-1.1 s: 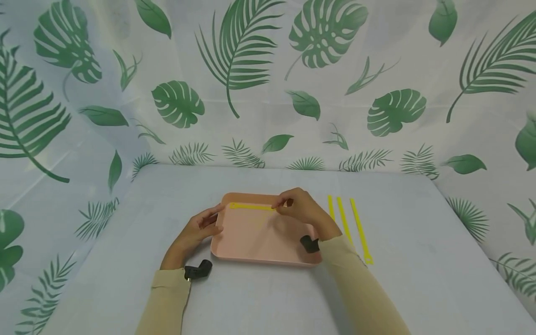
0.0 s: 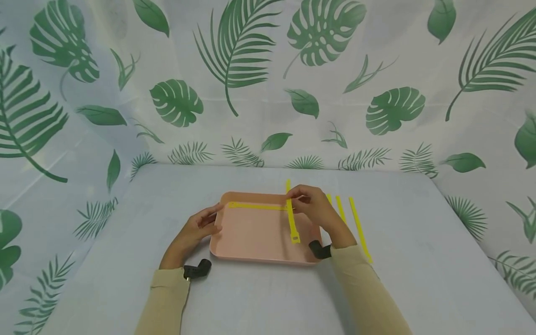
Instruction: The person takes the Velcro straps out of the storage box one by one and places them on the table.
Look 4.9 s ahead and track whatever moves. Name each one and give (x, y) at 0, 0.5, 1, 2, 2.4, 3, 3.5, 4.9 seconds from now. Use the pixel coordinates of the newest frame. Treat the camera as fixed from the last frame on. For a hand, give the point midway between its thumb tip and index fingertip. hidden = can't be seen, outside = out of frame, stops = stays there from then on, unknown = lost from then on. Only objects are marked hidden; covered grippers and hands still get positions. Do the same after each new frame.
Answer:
yellow Velcro strap: (291, 214) (300, 208) (312, 208) (345, 214) (356, 218) (369, 224) (373, 230) (372, 230)
right hand: (298, 200) (307, 198) (320, 197) (353, 203) (364, 207) (375, 212) (379, 218) (375, 212)

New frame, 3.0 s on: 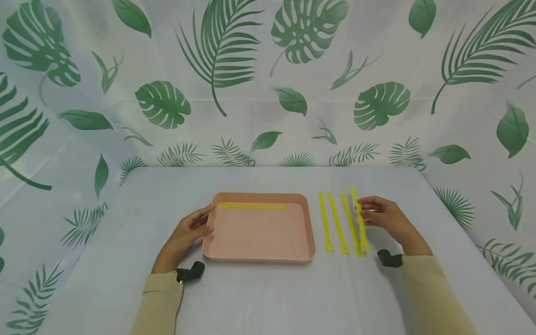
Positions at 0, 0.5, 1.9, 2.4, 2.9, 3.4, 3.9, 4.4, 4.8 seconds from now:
right hand: (366, 207) (370, 213) (365, 207) (347, 197) (327, 192) (311, 190) (296, 193) (287, 195) (279, 198)

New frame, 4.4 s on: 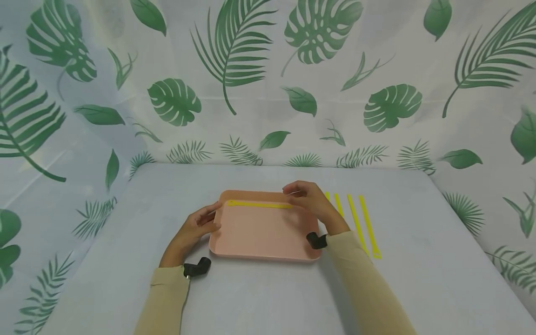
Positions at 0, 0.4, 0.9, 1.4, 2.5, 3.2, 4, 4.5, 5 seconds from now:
yellow Velcro strap: (259, 205) (259, 205) (259, 205) (259, 205) (260, 206) (261, 201) (283, 200) (292, 203) (298, 207)
right hand: (295, 195) (286, 197) (280, 200) (280, 203) (283, 206) (281, 203) (291, 194) (296, 193) (303, 193)

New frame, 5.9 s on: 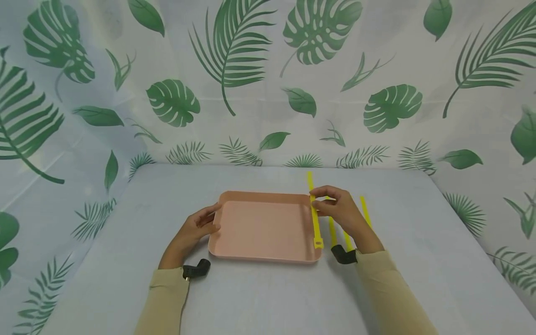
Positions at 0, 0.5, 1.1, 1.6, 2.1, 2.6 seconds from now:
yellow Velcro strap: (315, 211) (325, 211) (342, 214) (355, 216) (370, 218) (379, 219)
right hand: (320, 200) (331, 199) (349, 203) (361, 206) (375, 207) (384, 209)

